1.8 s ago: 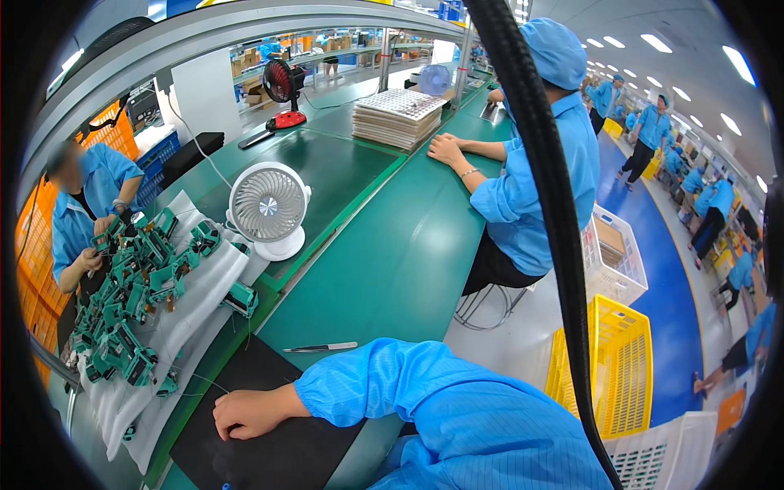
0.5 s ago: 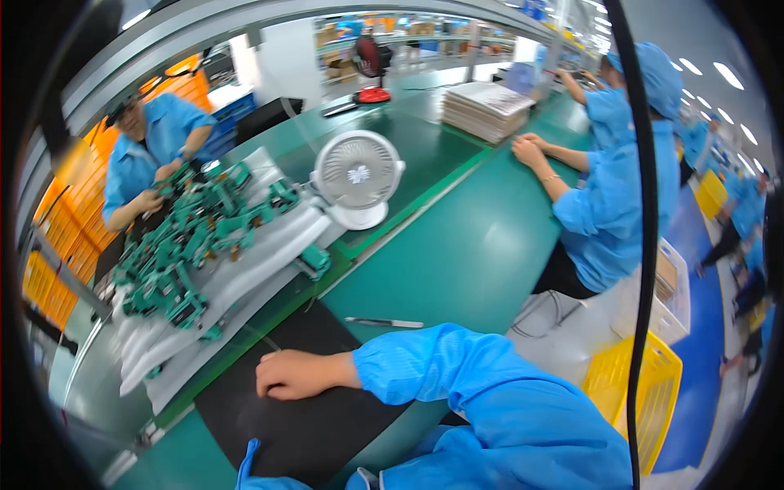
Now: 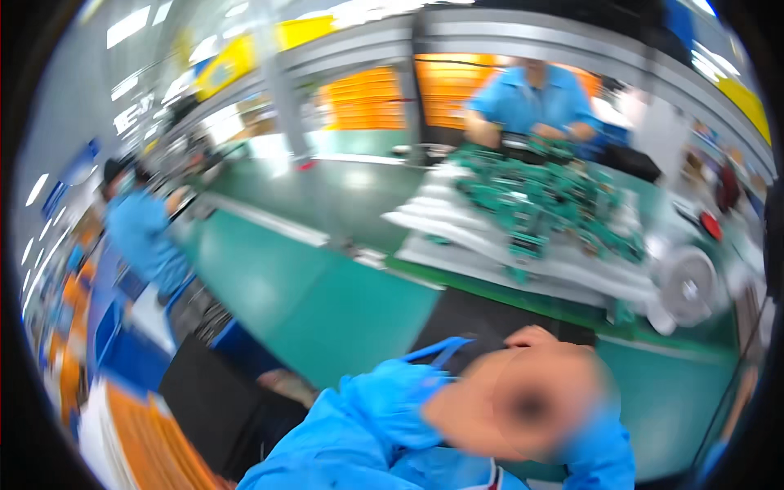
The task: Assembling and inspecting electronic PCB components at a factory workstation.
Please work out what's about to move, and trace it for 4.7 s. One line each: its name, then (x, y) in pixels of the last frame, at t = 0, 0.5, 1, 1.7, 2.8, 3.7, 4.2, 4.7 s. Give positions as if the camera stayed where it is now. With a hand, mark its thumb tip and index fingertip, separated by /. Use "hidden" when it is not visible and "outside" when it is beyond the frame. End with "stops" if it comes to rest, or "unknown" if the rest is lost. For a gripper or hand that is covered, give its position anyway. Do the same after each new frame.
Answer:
left hand: (559, 431)/(555, 431) (517, 317)/(519, 312) (507, 328)/(509, 324) (508, 333)/(509, 329) (500, 338)/(504, 332) (499, 340)/(504, 333) unknown

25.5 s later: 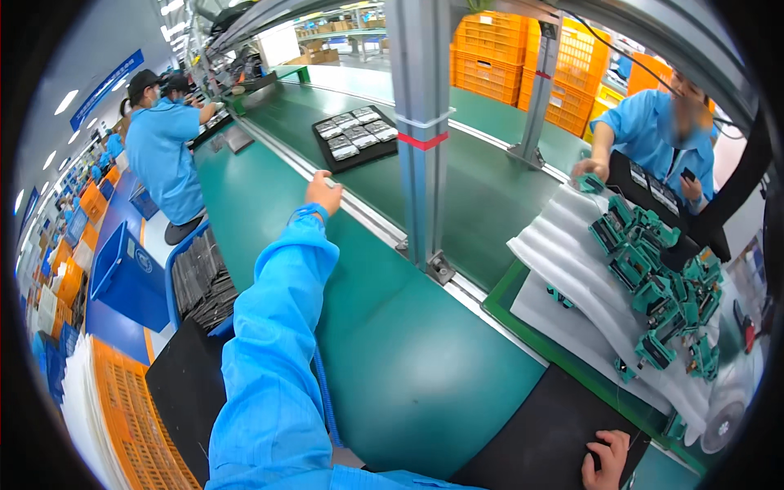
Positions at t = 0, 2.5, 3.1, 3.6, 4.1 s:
black tray of silver components: (356, 136) (380, 140) (371, 168) (308, 232) (312, 340)
left hand: (336, 184)/(324, 172) (340, 143)/(340, 149) (316, 182)/(323, 182) (281, 255)/(288, 257) (331, 343)/(342, 341)

